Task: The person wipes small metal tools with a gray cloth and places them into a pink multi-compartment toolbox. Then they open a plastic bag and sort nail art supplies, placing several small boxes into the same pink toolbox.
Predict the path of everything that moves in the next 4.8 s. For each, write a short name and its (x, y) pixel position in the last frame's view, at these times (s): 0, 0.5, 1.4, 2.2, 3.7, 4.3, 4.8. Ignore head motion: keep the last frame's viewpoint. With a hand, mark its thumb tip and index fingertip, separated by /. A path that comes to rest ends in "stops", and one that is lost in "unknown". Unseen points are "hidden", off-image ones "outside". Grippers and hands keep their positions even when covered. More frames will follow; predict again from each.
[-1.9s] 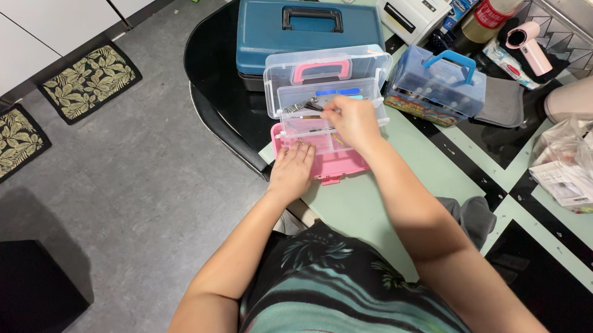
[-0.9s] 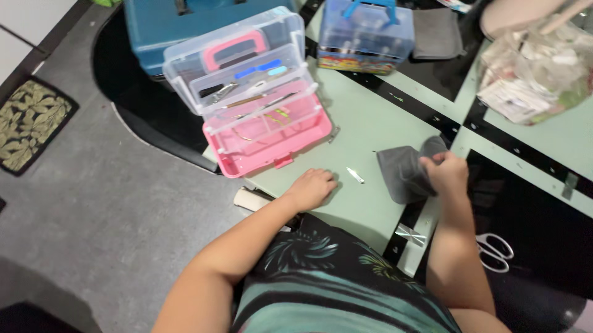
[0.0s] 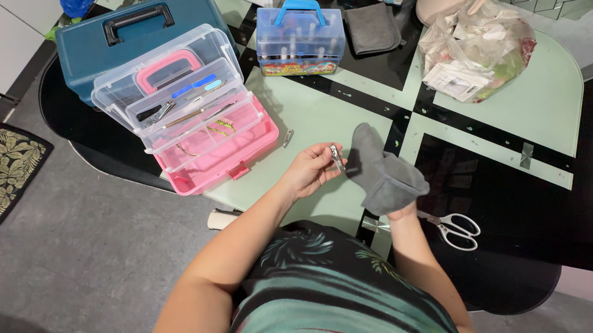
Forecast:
small silver nail clipper: (337, 157) (342, 154) (331, 150) (334, 151) (348, 150) (170, 102) (173, 103)
gray cloth: (385, 174) (355, 174) (370, 166) (356, 168) (355, 192) (351, 172) (318, 171)
left hand: (329, 148)/(340, 148) (339, 153)/(349, 152) (324, 140)/(337, 143) (330, 139)/(333, 152) (346, 154)/(352, 160) (170, 114)/(166, 107) (177, 110)/(174, 109)
right hand: (404, 167)/(387, 158) (351, 162)/(346, 162) (370, 152)/(362, 144) (366, 146)/(351, 148) (347, 171)/(347, 154) (384, 156)/(398, 143) (333, 148)/(339, 135)

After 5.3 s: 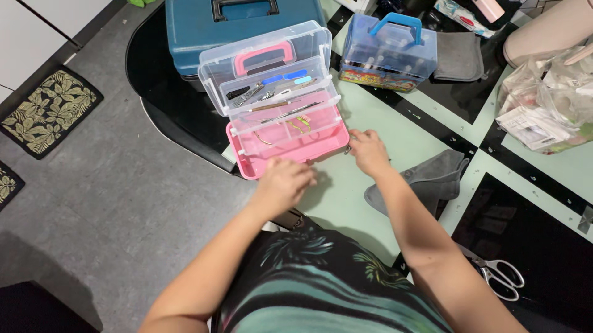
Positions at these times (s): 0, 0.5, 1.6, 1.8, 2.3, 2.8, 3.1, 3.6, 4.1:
gray cloth: (429, 183) (429, 183) (391, 192) (354, 219) (297, 216) (244, 212) (53, 212) outside outside
left hand: (311, 184)/(312, 177) (324, 177)/(336, 182) (269, 241)/(279, 241) (271, 243)/(281, 244) (195, 296)/(206, 290) (177, 295)/(185, 288) (136, 251)/(154, 247) (30, 108)/(23, 95) (4, 7)/outside
right hand: (354, 153)/(349, 142) (329, 201)/(330, 189) (365, 185)/(363, 170) (331, 206)/(333, 188) (335, 181)/(335, 167) (274, 180)/(274, 172) (161, 152)/(153, 156) (34, 58)/(12, 63) outside

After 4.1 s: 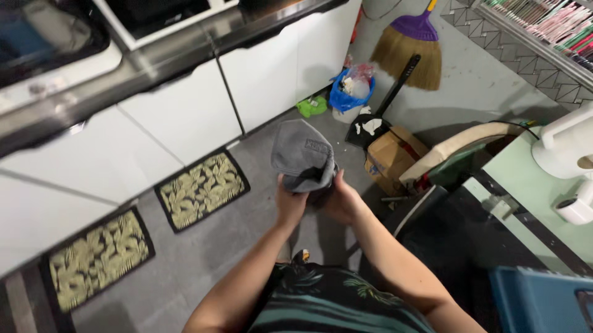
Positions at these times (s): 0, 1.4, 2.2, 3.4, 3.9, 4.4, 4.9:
gray cloth: (304, 159) (356, 87) (336, 93) outside outside outside outside
left hand: (310, 180)/(295, 169) (319, 63)/(316, 72) (312, 87)/(309, 88) outside outside outside outside
right hand: (340, 173)/(313, 173) (364, 92)/(366, 100) (367, 106)/(363, 107) outside outside outside outside

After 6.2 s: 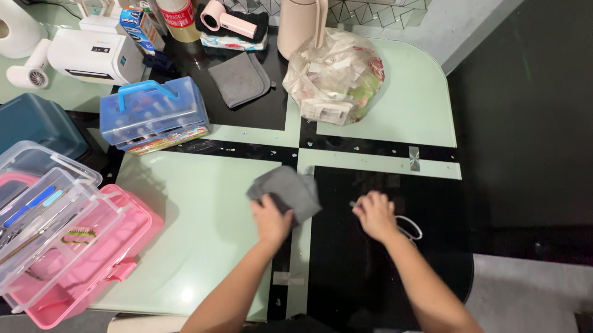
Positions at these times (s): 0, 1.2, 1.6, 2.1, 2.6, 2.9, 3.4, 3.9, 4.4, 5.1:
gray cloth: (285, 192) (282, 239) stops
white-handled scissors: (394, 221) (397, 206) stops
plastic bag of nail supplies: (334, 77) (249, 183) (268, 183) (281, 187) (267, 187) (259, 186) (254, 190) (254, 190) (254, 190) (240, 194)
pink toolbox with clear lid and trays: (60, 236) (60, 236) (60, 236) (70, 217) (61, 224) (43, 237) stops
small white card of nail charms: hidden (250, 207) (250, 207) (250, 207) (250, 207) (250, 207) (241, 208) (247, 196) (258, 197) (326, 143)
left hand: (291, 213)/(266, 194) (216, 226)/(182, 224) (203, 229)/(204, 209) (118, 255)/(91, 250) (112, 268)/(75, 257) (139, 266)/(126, 258) outside (264, 332)/(260, 326) outside/(242, 331) (244, 257)/(258, 232)
right hand: (355, 210)/(359, 204) (211, 258)/(211, 243) (307, 187)/(298, 141) (277, 211)/(275, 179) (251, 225)/(248, 198) (258, 263)/(255, 255) (256, 223)/(244, 190) (273, 169)/(261, 172) (275, 191)/(272, 183) (342, 148)/(342, 145)

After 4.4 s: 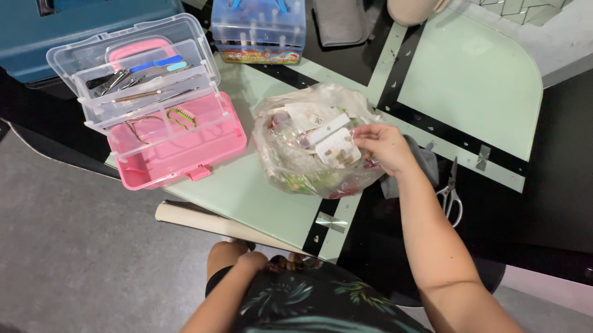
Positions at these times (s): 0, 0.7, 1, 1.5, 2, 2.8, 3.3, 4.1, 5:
plastic bag of nail supplies: (320, 141) (307, 138) (309, 137) (310, 143) stops
small white card of nail charms: (335, 143) (399, 116) (406, 114) stops
clear strip packet of pink charms: hidden (309, 138) (309, 138) (310, 141) (401, 79) (426, 125) stops
white pouch of gold charms: (310, 116) (310, 116) (310, 116) (310, 116) (310, 116) (308, 121) (307, 144) (316, 132) (383, 127)
left hand: (266, 269)/(263, 265) (312, 193)/(333, 175) (300, 202)/(317, 199) (276, 171)/(274, 168) (279, 180)/(281, 176) (291, 183)/(292, 179) (292, 155)/(297, 143) (300, 149)/(301, 138) (285, 160)/(293, 139)
right hand: (356, 142)/(353, 134) (416, 125)/(415, 122) (336, 149)/(327, 142) (326, 158)/(335, 123) (407, 94)/(397, 95) (318, 136)/(317, 120) (336, 153)/(317, 139) (331, 146)/(333, 133) (390, 121)/(396, 111)

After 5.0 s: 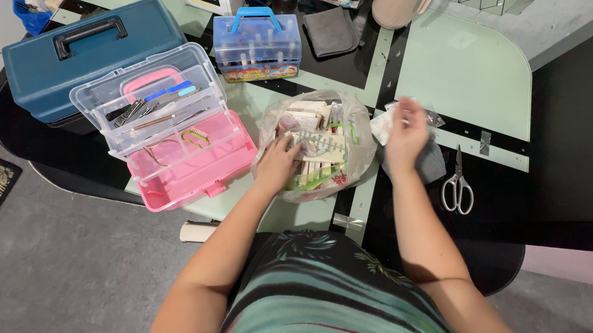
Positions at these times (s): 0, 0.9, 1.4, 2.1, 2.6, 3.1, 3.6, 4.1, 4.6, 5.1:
white pouch of gold charms: (385, 124) (396, 114) (396, 114) (396, 114) (396, 114) hidden hidden hidden hidden hidden
clear strip packet of black charms: (322, 144) (360, 114) (374, 98) (373, 93) (385, 90) (395, 122) (395, 115) stops
cream box with purple round window: (320, 148) (320, 148) (320, 148) (320, 148) (320, 148) (321, 137) (319, 128) (353, 122) (394, 145) (371, 213)
left hand: (295, 165)/(301, 144) (300, 162)/(293, 132) (297, 167)/(296, 137) (298, 167)/(298, 138) (298, 166)/(295, 129) (304, 155)/(300, 123) (315, 159)/(288, 127) (305, 200)/(283, 157) (297, 167)/(289, 156) (294, 128)/(291, 118)
right hand: (391, 118)/(396, 108) (369, 131)/(360, 128) (375, 120)/(365, 117) (374, 117)/(362, 114) (387, 114)/(377, 110) (405, 129)/(412, 123) (325, 146)/(330, 145) (355, 131)/(365, 123) (410, 154)/(396, 140) (374, 205)/(375, 199)

